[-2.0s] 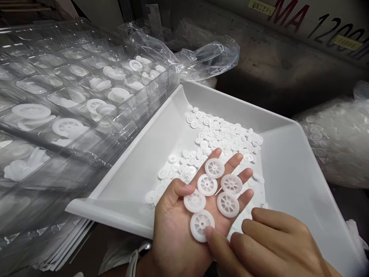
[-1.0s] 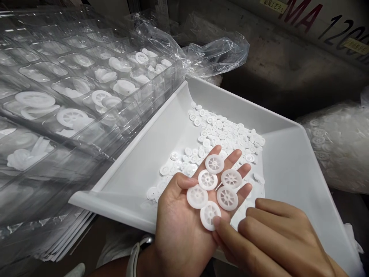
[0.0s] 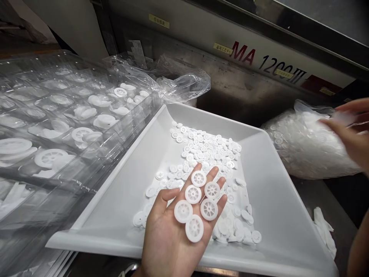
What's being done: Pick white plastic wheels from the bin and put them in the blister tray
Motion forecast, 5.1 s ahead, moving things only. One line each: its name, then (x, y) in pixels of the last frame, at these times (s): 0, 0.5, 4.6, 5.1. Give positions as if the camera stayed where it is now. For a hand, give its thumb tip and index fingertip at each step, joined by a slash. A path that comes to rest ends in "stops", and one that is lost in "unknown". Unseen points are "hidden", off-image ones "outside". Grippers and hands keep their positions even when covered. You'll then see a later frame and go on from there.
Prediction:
handful of white plastic wheels: (198, 203) (195, 201) (222, 241) (223, 243)

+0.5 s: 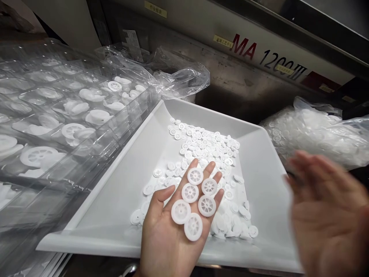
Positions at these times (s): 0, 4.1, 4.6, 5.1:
handful of white plastic wheels: (194, 201) (222, 243) (223, 244) (241, 239)
right hand: outside/(321, 162) (214, 245)/(219, 255) (218, 260)/(221, 255) (249, 195)/(242, 201)

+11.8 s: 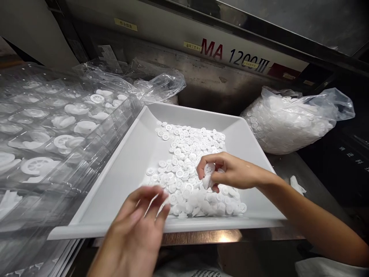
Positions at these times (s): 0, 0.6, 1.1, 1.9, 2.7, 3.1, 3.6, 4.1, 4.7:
handful of white plastic wheels: (208, 175) (188, 170) (191, 173) (189, 174) (185, 170) (183, 170) (184, 170) (186, 174) (187, 178)
left hand: (149, 192)/(151, 181) (187, 166)/(188, 153) (185, 164)/(192, 154) (185, 167)/(184, 156) (182, 170)/(176, 151) (180, 172)/(173, 154) (176, 168)/(176, 153) unknown
right hand: (211, 183)/(200, 183) (206, 167)/(186, 161) (199, 170)/(193, 165) (199, 162)/(197, 160) (194, 178)/(190, 178) (193, 175)/(194, 169) (199, 156)/(201, 158) (161, 203)/(166, 191) (227, 152)/(223, 139)

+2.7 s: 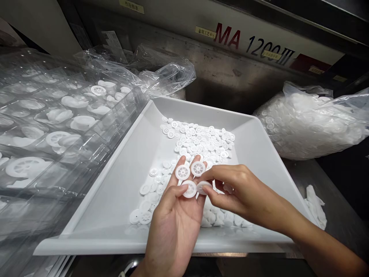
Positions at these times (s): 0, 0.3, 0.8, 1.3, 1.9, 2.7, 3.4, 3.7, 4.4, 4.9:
handful of white plastic wheels: (193, 179) (191, 178) (192, 178) (194, 183) (195, 188) (200, 193) (196, 193) (194, 193) (194, 189) (196, 189)
left hand: (190, 179)/(183, 154) (188, 181)/(179, 157) (183, 176)/(183, 156) unknown
right hand: (205, 191)/(199, 189) (203, 187)/(204, 178) (211, 164)/(213, 166) (165, 226)/(171, 204) (246, 161)/(242, 146) (194, 202)/(193, 179) (214, 173)/(216, 172) (228, 152)/(229, 152) (210, 188)/(206, 173) (210, 192)/(205, 172)

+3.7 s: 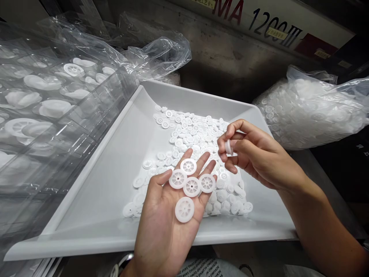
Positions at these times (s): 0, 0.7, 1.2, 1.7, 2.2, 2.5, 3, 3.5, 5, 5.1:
left hand: (179, 167)/(193, 150) (177, 167)/(188, 150) (181, 166)/(194, 146) (185, 164)/(199, 146) (184, 165)/(198, 148) (186, 166)/(200, 147) (182, 166)/(198, 152) (186, 172)/(198, 153) (188, 175)/(199, 155) (189, 175)/(198, 153)
right hand: (227, 142)/(229, 142) (206, 181)/(203, 165) (207, 185)/(202, 164) (203, 180)/(198, 164) (211, 175)/(209, 163) (205, 183)/(201, 163) (245, 141)/(238, 144) (245, 128)/(238, 145) (211, 174)/(205, 172) (212, 172)/(206, 169)

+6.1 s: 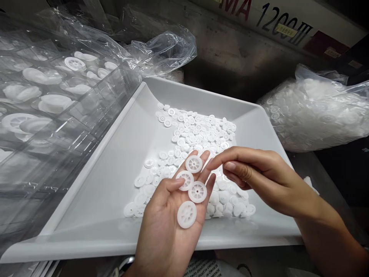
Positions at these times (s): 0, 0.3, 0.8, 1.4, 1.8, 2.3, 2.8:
handful of white plastic wheels: (191, 188) (190, 186) (193, 181) (195, 183) (195, 182) (196, 176) (196, 175)
right hand: (225, 170)/(207, 171) (204, 199)/(197, 192) (223, 176)/(213, 177) (213, 175)/(209, 162) (215, 193)/(218, 196) (218, 202)/(222, 220) (220, 193)/(229, 213)

